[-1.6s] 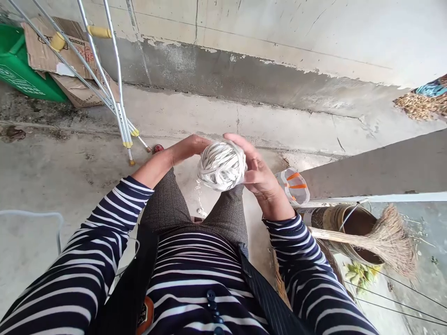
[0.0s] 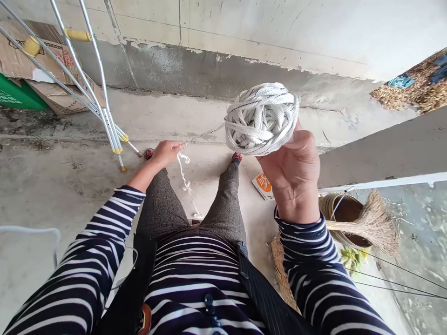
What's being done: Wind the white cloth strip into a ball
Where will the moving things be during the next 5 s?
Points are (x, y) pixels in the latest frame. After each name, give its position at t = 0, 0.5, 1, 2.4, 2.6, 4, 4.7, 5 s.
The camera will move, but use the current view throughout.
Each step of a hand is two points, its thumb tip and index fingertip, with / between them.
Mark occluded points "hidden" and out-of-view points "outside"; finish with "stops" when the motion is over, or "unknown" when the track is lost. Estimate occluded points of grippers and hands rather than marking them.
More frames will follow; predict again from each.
ball of white cloth strip: (261, 119) outside (235, 115) (218, 140) (222, 135) (218, 184) (241, 159) (244, 152)
left hand: (184, 147)/(181, 151) (202, 105)/(203, 108) (194, 186)/(197, 178) unknown

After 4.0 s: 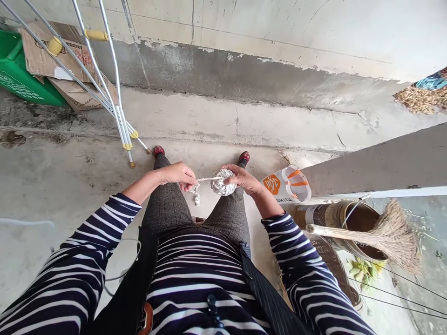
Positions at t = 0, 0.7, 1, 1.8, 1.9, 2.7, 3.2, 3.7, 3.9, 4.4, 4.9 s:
ball of white cloth strip: (224, 182) (249, 158) (252, 150) (253, 142) (258, 139) (234, 168) (240, 168) (245, 160) (245, 159) (242, 165) (248, 154)
left hand: (200, 185)/(192, 187) (190, 152)/(189, 153) (199, 144)/(202, 144) (231, 178)/(230, 176) (229, 180)/(224, 184) (218, 175)/(219, 167) (211, 168)/(214, 164) (197, 173)/(196, 180) (202, 180)/(201, 184) (214, 187)/(200, 194) (197, 188)/(188, 197)
right hand: (225, 182)/(222, 171) (244, 166)/(246, 144) (249, 158)/(257, 129) (248, 148)/(257, 127) (251, 145)/(261, 125) unknown

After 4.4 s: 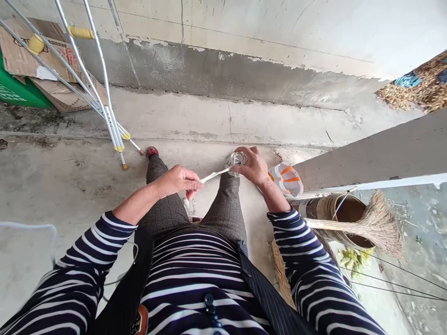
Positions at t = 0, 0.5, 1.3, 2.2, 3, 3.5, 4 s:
ball of white cloth strip: (236, 163) (241, 152) (218, 188) (218, 177) (229, 173) (239, 170) (276, 156)
left hand: (209, 186)/(195, 194) (192, 188)/(184, 197) (173, 128)/(175, 126) (212, 172)/(215, 162) (210, 170)/(209, 175) (205, 169)/(204, 172) (208, 156)/(209, 162)
right hand: (233, 169)/(234, 154) (238, 160)/(240, 143) (221, 193)/(214, 175) (227, 178)/(215, 158) (240, 171)/(217, 154) (252, 164)/(225, 148) (293, 148)/(255, 126)

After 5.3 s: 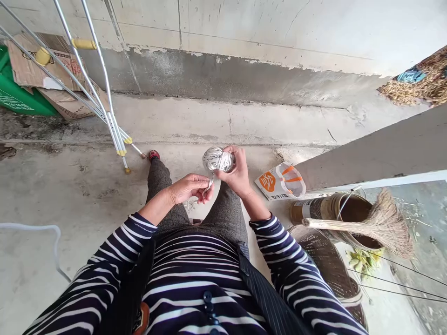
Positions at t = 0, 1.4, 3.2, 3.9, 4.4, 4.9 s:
ball of white cloth strip: (218, 160) (241, 117) (264, 144) (228, 137) (255, 108) (352, 27)
left hand: (213, 183)/(211, 193) (222, 160)/(219, 171) unknown

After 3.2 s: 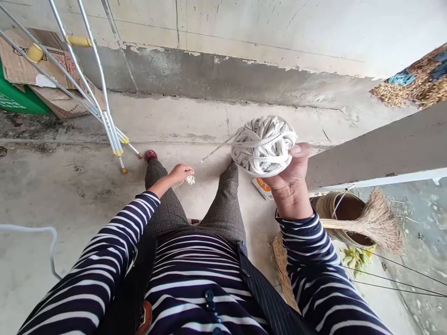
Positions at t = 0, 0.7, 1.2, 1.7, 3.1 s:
ball of white cloth strip: (263, 146) (227, 139) (255, 109) (350, 32) (233, 106)
right hand: (287, 142)/(260, 116) (233, 140)/(235, 121) (279, 99)/(249, 86) outside (223, 120)/(235, 91)

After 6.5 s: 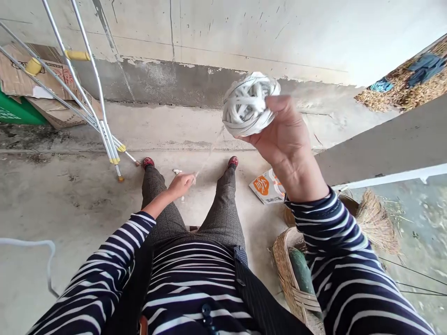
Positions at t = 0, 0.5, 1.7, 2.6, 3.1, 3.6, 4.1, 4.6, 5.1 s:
ball of white cloth strip: (250, 104) (206, 134) (206, 175) (237, 187) (294, 172) (299, 170) (231, 169) (257, 158) (353, 133)
left hand: (193, 179)/(194, 187) (204, 142)/(205, 145) (195, 169)/(195, 178) (190, 172)/(188, 176) (194, 148)/(192, 151) (191, 127)/(192, 130) (218, 164)/(218, 163) (195, 177)/(196, 180) (187, 179)/(191, 173)
right hand: (267, 95)/(259, 86) (206, 141)/(215, 119) (203, 183)/(205, 167) (247, 192)/(226, 167) unknown

